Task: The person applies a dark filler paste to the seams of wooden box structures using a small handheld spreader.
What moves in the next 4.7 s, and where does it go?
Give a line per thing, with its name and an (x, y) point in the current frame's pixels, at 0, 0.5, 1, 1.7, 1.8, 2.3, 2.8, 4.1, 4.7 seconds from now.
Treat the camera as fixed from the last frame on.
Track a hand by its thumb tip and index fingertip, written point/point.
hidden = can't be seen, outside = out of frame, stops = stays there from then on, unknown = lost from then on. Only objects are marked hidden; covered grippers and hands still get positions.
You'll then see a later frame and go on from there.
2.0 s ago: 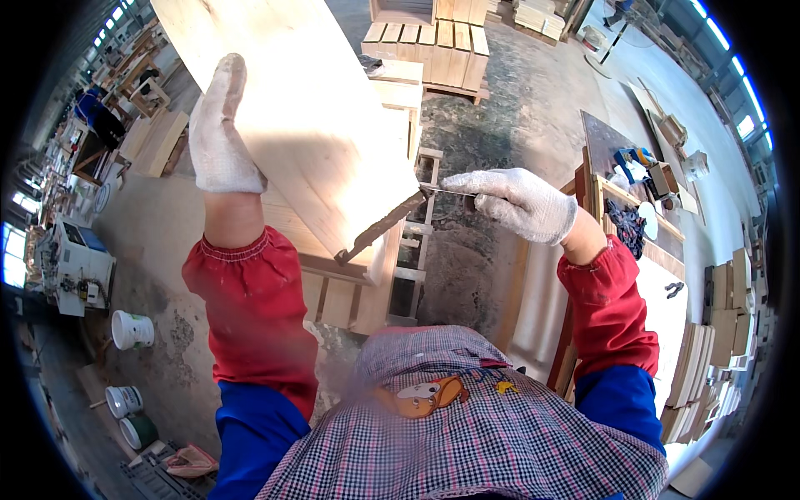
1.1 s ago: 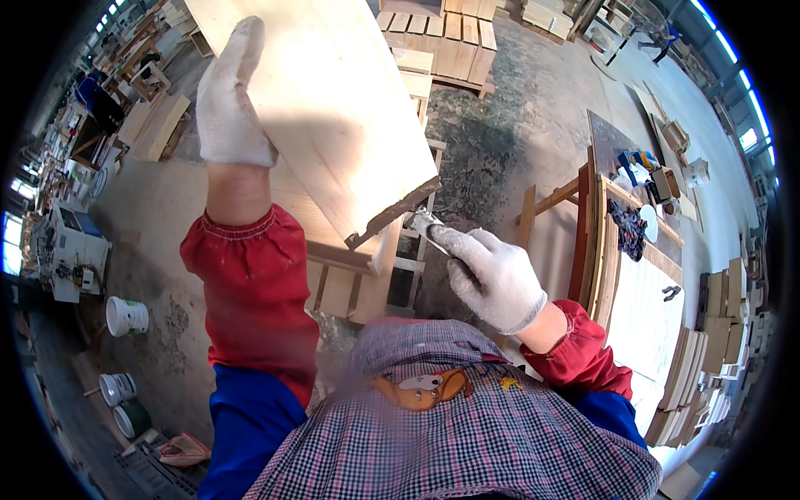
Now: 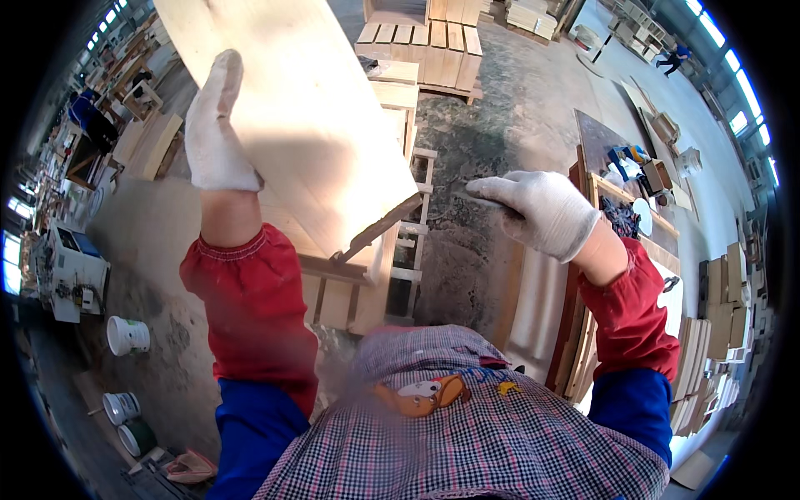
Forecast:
light wooden box frame: (306, 119) (270, 110) (287, 107) (306, 159) stops
metal putty knife: (478, 200) (435, 213) (465, 190) (457, 193) (456, 191) (455, 201) (447, 202) (434, 205) (422, 204)
left hand: (212, 71)/(231, 61) (205, 104)/(226, 87) (226, 128)/(237, 108) (314, 248)/(293, 210) (316, 250)/(296, 213) (309, 262)/(300, 221) (316, 264)/(306, 225) (305, 251)/(305, 223) (317, 259)/(311, 230)
right hand: (502, 216)/(473, 190) (470, 224)/(437, 207) (489, 222)/(461, 188) (484, 246)/(466, 182) (481, 251)/(458, 187) (479, 256)/(452, 197) (473, 254)/(452, 192) (467, 268)/(445, 201) (463, 267)/(440, 202)

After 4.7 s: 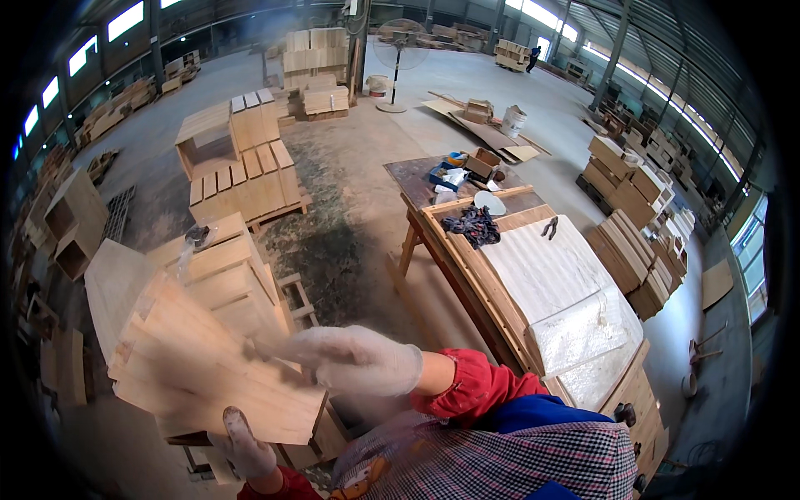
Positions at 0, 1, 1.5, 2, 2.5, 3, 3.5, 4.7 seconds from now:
light wooden box frame: (194, 350) (184, 327) (180, 319) (182, 318) (186, 325) (187, 328) (179, 323) (192, 331)
metal putty knife: (269, 350) (216, 355) (193, 359) (199, 360) (205, 333) (201, 281) (178, 371) (204, 270)
left hand: (242, 421)/(224, 402) (267, 398)/(263, 379) (266, 391)/(258, 369) (272, 396)/(263, 376) (271, 400)/(266, 382) (272, 401)/(262, 380) (266, 404)/(263, 384) (267, 411)/(259, 386)
right hand: (325, 374)/(280, 341) (276, 393)/(223, 360) (258, 403)/(200, 365) (266, 404)/(211, 371) (263, 378)/(215, 343) (256, 329)/(208, 289) (267, 370)/(189, 363) (278, 295)/(214, 269)

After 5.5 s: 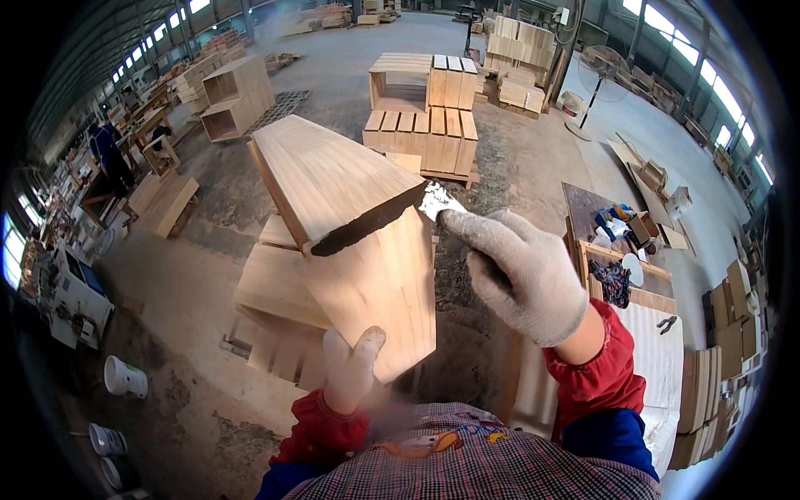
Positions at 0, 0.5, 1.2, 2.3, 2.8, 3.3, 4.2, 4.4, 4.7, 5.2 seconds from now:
light wooden box frame: (352, 231) (351, 229) (354, 227) (350, 233) (331, 267) (243, 284) (252, 267) (249, 256) (238, 241) (253, 281)
metal putty knife: (440, 206) (407, 239) (487, 167) (433, 193) (501, 227) (472, 299) (450, 302) (460, 314) (481, 319) (476, 321)
left hand: (374, 332)/(381, 308) (381, 330)/(388, 303) (378, 334)/(386, 317) (368, 334)/(377, 310) (299, 286)/(309, 269) (195, 342)/(206, 320) (277, 341)/(275, 302) (208, 263)/(219, 243) (162, 235)/(175, 221) (163, 199)/(181, 191)
right hand: (481, 270)/(455, 218) (476, 302)/(432, 245) (530, 208)/(498, 183) (507, 235)/(465, 200) (513, 230)/(482, 200) (470, 278)/(451, 274) (449, 290)/(434, 285) (461, 299)/(446, 290) (485, 305)/(471, 293) (481, 308)/(465, 297)

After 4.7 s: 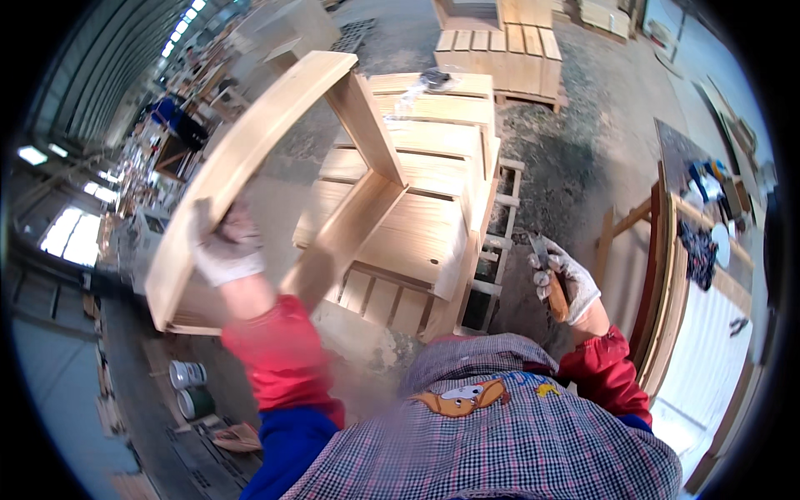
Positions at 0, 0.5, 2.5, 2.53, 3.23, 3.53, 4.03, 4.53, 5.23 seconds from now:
light wooden box frame: (275, 187) (303, 221) (319, 167) (317, 168) (321, 168) (326, 172) (326, 172) (324, 175) (319, 183)
metal putty knife: (548, 272) (540, 275) (310, 228) (311, 230) (324, 212) (313, 150) (296, 225) (353, 138) (306, 175)
left hand: (195, 200)/(210, 181) (201, 162)/(220, 149) (390, 253)/(395, 241) (389, 253)/(394, 240) (392, 254)/(391, 231) (394, 261)/(400, 249) (391, 260)/(397, 249) (379, 261)/(386, 239) (365, 269)/(374, 246)
right hand: (553, 258)/(541, 239) (547, 260)/(532, 243) (347, 285)/(315, 244) (348, 286)/(315, 246) (357, 272)/(331, 228) (343, 203)/(316, 152) (374, 266)/(307, 232) (435, 163)/(364, 129) (364, 216)/(311, 176)

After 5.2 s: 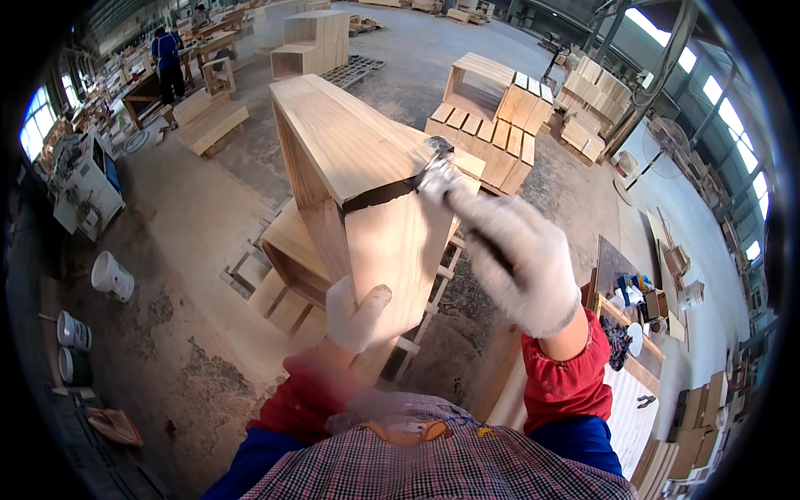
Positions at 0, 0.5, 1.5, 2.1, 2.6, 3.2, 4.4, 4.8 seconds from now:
light wooden box frame: (362, 194) (363, 193) (361, 196) (358, 199) (360, 195) (359, 175) (367, 192) (366, 191)
metal putty knife: (444, 187) (478, 172) (457, 183) (421, 209) (468, 187) (370, 217) (480, 179) (432, 165)
right hand: (476, 242)/(459, 192) (520, 216)/(494, 182) (504, 236)/(478, 193) (476, 272)/(445, 221) (515, 245)/(493, 199) (405, 293)/(384, 222) (522, 236)/(494, 186) (479, 242)/(447, 171)

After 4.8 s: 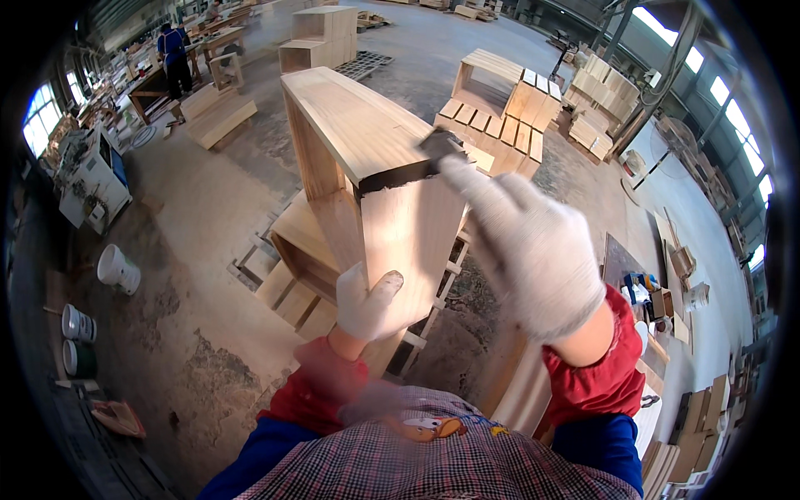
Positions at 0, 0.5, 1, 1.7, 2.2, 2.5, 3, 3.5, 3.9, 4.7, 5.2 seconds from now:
light wooden box frame: (375, 181) (369, 178) (369, 191) (388, 186) (386, 187) (385, 188) (383, 188) (381, 188) (379, 189) (375, 191) (366, 196)
metal putty knife: (444, 152) (385, 192) (517, 209) (389, 298) (385, 311) (388, 302) (401, 286) (407, 286) (411, 281) (371, 281) (438, 270)
left hand: (394, 278)/(402, 261) (390, 278)/(397, 265) (370, 248)/(375, 238) (353, 89)/(372, 92) (347, 80)/(368, 83) (344, 79)/(366, 83) unknown
right hand: (490, 230)/(459, 158) (455, 263)/(416, 201) (535, 258)/(526, 209) (403, 333)/(396, 291) (400, 337)/(389, 299) (403, 333)/(393, 296) (410, 316)/(405, 280) (414, 318)/(410, 284) (416, 308)/(415, 278) (414, 312)/(388, 279) (464, 303)/(449, 271)

